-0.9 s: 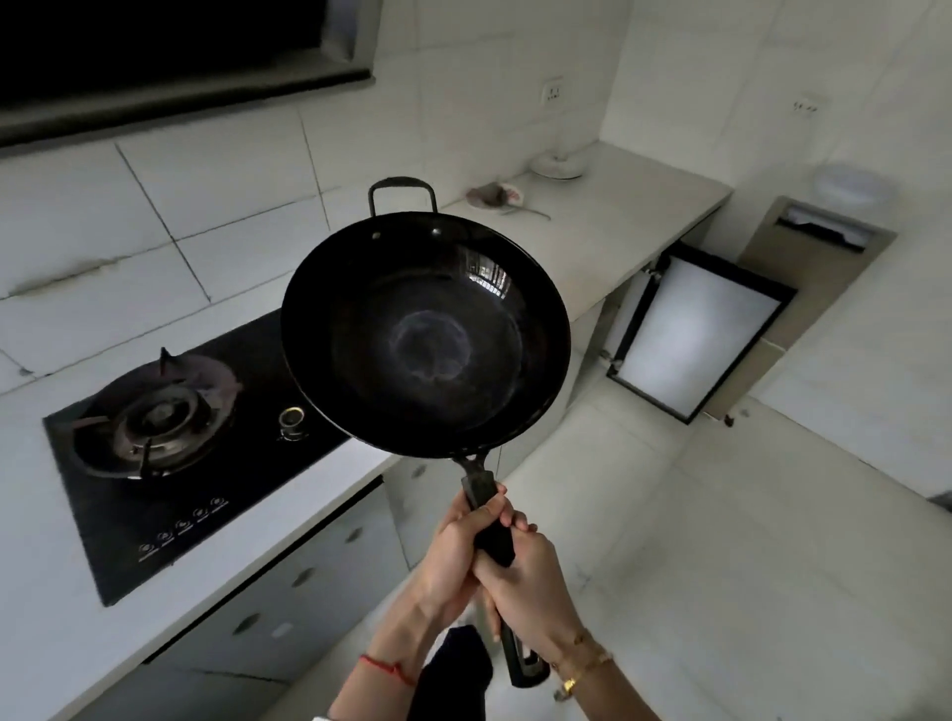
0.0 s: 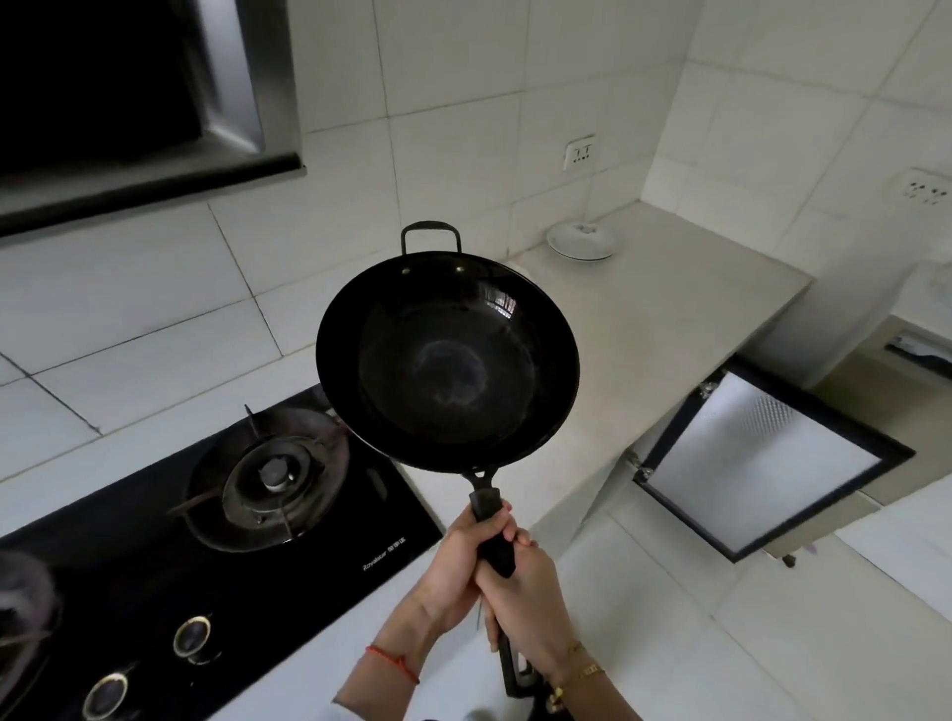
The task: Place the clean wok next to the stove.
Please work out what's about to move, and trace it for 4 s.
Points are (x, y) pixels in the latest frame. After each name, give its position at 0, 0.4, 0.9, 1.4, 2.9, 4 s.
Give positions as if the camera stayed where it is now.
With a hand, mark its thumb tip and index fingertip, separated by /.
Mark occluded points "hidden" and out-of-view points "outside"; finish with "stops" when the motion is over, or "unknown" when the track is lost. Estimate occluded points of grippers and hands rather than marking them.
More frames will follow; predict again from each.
black wok with long handle: (448, 366) (450, 325) (438, 314) (427, 323) (428, 338) (430, 337)
left hand: (513, 518)/(506, 511) (521, 420)/(516, 421) (500, 387)/(501, 390) (493, 399)/(494, 400) (482, 425)/(484, 425) (484, 425)/(481, 425)
right hand: (485, 556)/(485, 579) (510, 452)/(516, 468) (497, 417)/(499, 420) (491, 426)/(492, 429) (489, 432)/(495, 427) (491, 431)/(504, 428)

